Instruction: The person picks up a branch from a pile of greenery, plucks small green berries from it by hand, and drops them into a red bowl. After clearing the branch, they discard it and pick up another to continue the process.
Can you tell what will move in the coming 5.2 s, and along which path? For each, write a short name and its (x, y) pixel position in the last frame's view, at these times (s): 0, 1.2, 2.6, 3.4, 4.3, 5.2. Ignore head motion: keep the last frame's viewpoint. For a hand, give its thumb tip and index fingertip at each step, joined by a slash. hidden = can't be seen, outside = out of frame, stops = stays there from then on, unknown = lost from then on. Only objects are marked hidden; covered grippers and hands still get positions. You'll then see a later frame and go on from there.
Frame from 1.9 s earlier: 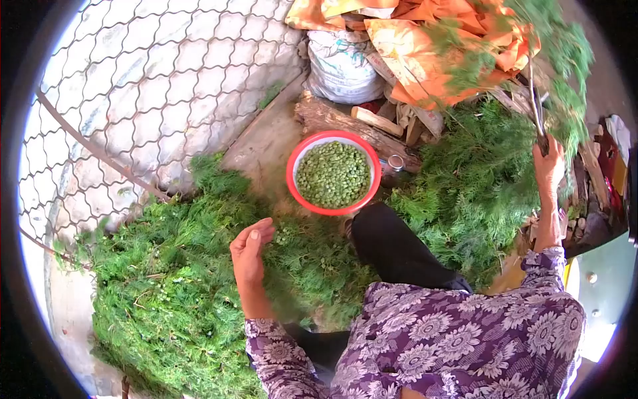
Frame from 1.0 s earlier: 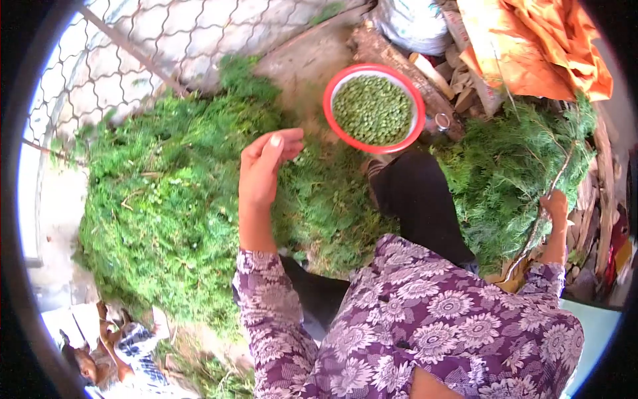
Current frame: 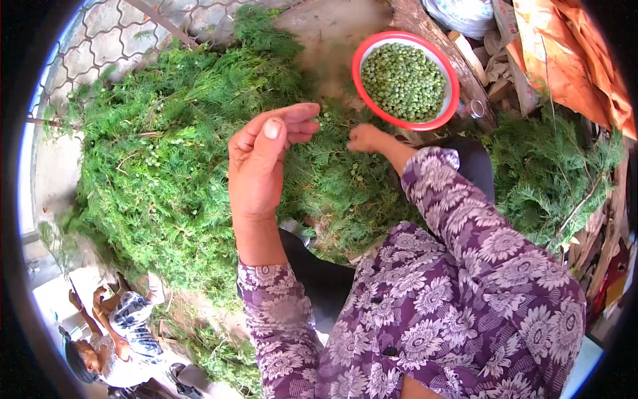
small evergreen branch with green berries: hidden hidden (354, 190) (344, 161) (278, 101) (300, 65)
left hand: (276, 118)/(304, 110) (244, 122)/(279, 108) (250, 130)/(283, 115) (330, 174)/(329, 136) (180, 141)/(181, 139) (207, 116)/(196, 118)
right hand: (349, 149)/(357, 146) (348, 117)/(350, 120) (376, 175)/(375, 173) (344, 131)/(345, 139) (354, 56)/(347, 60) (361, 44)/(354, 42)

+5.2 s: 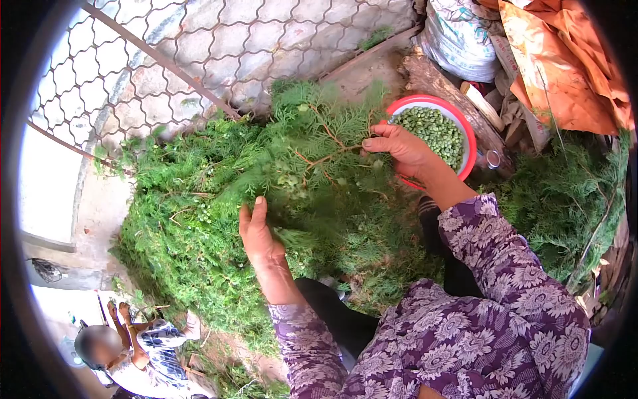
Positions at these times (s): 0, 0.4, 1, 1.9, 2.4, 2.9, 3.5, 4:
small evergreen branch with green berries: (324, 160) (336, 175) (335, 178) (324, 177) (317, 182) (313, 183) (319, 184) (319, 197)
left hand: (259, 197)/(249, 194) (336, 196)/(316, 183) (324, 180)/(322, 189) (310, 176)/(312, 187) (298, 176)/(302, 182) (294, 177)/(297, 179) (305, 179)/(307, 183) (305, 183)/(307, 181)
right hand: (366, 139)/(362, 136) (353, 167)/(349, 168) (379, 112)/(366, 121) (348, 171)/(350, 157) (345, 187)/(345, 184) (341, 189)/(339, 179) (341, 192)/(346, 179) (340, 205)/(343, 205)

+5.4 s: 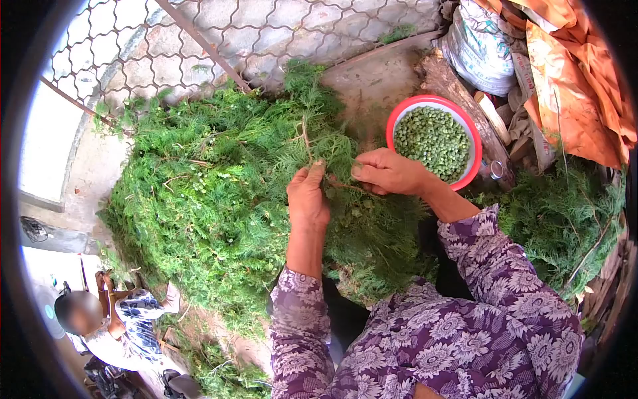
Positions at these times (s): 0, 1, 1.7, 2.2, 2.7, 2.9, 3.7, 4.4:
small evergreen branch with green berries: (334, 181) (328, 176) (341, 171) (339, 177) (345, 174) (341, 169) (335, 168) (334, 163)
left hand: (320, 161)/(322, 160) (303, 159)/(308, 159) (333, 155)/(334, 161) (325, 156)/(325, 158) (321, 155)/(324, 155) (309, 160)/(331, 157) (290, 157)/(338, 171) (319, 154)/(324, 149)
right hand: (355, 174)/(360, 184) (386, 148)/(378, 150) (354, 188)/(361, 170) (357, 194)/(357, 191) (435, 105)/(439, 88) (430, 111)/(433, 94) (386, 143)/(373, 132) (376, 154)/(373, 148)

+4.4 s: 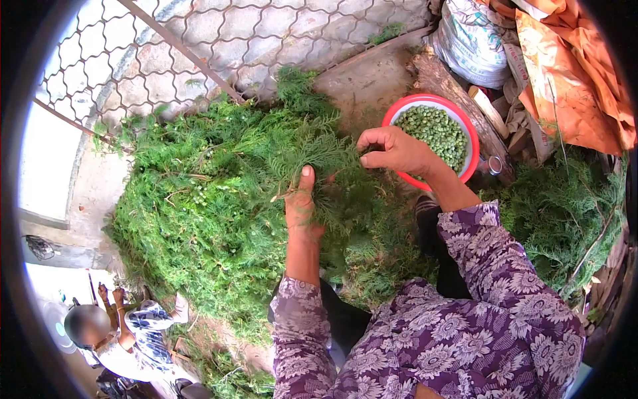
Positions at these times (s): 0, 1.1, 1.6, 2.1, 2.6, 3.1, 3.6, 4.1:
small evergreen branch with green berries: (324, 175) (316, 188) (319, 187) (311, 200) (321, 185) (333, 180) (331, 178) (349, 186)
left hand: (308, 167)/(314, 161) (271, 175)/(288, 176) (280, 175)/(293, 174) (268, 173)/(287, 171) (289, 178)/(324, 201) (304, 173)/(344, 186) (300, 173)/(328, 171) (358, 197)/(353, 199)
right hand: (364, 164)/(362, 157) (356, 171)/(351, 172) (351, 189)/(341, 189) (400, 129)/(398, 118) (366, 141)/(355, 119) (364, 142)/(356, 133) (366, 143)/(360, 135) (378, 131)/(367, 120)

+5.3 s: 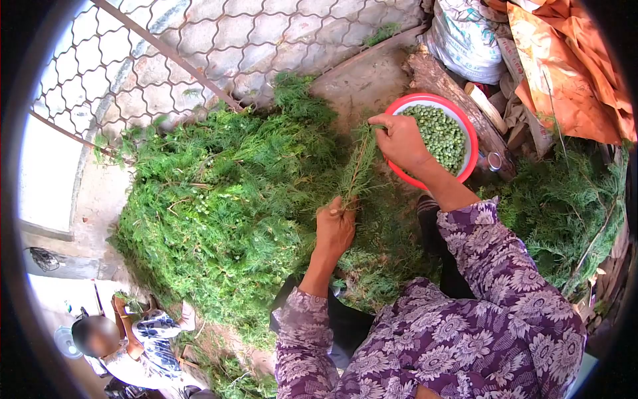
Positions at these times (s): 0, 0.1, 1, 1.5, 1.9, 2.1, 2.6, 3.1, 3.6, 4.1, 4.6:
small evergreen branch with green berries: (349, 190) (349, 190) (321, 193) (337, 185) (338, 189) (337, 191) (332, 195) (324, 191) (334, 198) (310, 184) (314, 177)
left hand: (350, 200)/(354, 203) (348, 200)/(354, 203) (296, 186)/(310, 183) (321, 186)/(330, 178) (314, 184)/(323, 181) (313, 189)/(321, 182) (308, 193)/(319, 184) (298, 183)/(307, 181) (304, 188)/(315, 185) (277, 185)/(291, 180) (267, 183)/(287, 175)
right hand: (380, 130)/(374, 122) (380, 131)/(374, 124) (408, 113)/(414, 94) (360, 147)/(355, 140) (371, 138)/(357, 135) (366, 137)/(357, 139) (372, 155)/(361, 148) (371, 149)/(365, 143) (414, 106)/(416, 100) (374, 158)/(369, 134) (363, 201)/(348, 183)

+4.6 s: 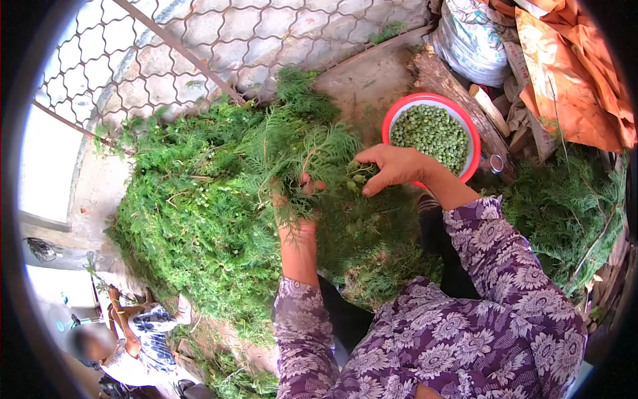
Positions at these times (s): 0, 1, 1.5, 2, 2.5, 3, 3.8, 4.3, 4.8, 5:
small evergreen branch with green berries: (319, 172) (364, 163) (354, 189) (358, 201) (332, 193) stops
left hand: (271, 176)/(291, 169) (280, 191)/(298, 190) (337, 190)/(340, 171) (352, 210)/(362, 200) (349, 206)/(348, 200) (345, 201)/(345, 195) (343, 200)/(344, 193) (348, 203)/(351, 195) (352, 213)/(354, 210) (351, 214)/(354, 208)
right hand: (368, 197)/(353, 178) (392, 149)/(382, 133) (373, 198)/(364, 186) (381, 214)/(368, 202) (374, 171)/(362, 159) (362, 182)/(356, 172) (358, 190)/(355, 178) (357, 197)/(352, 186) (359, 195)/(359, 197) (359, 179)/(357, 184)

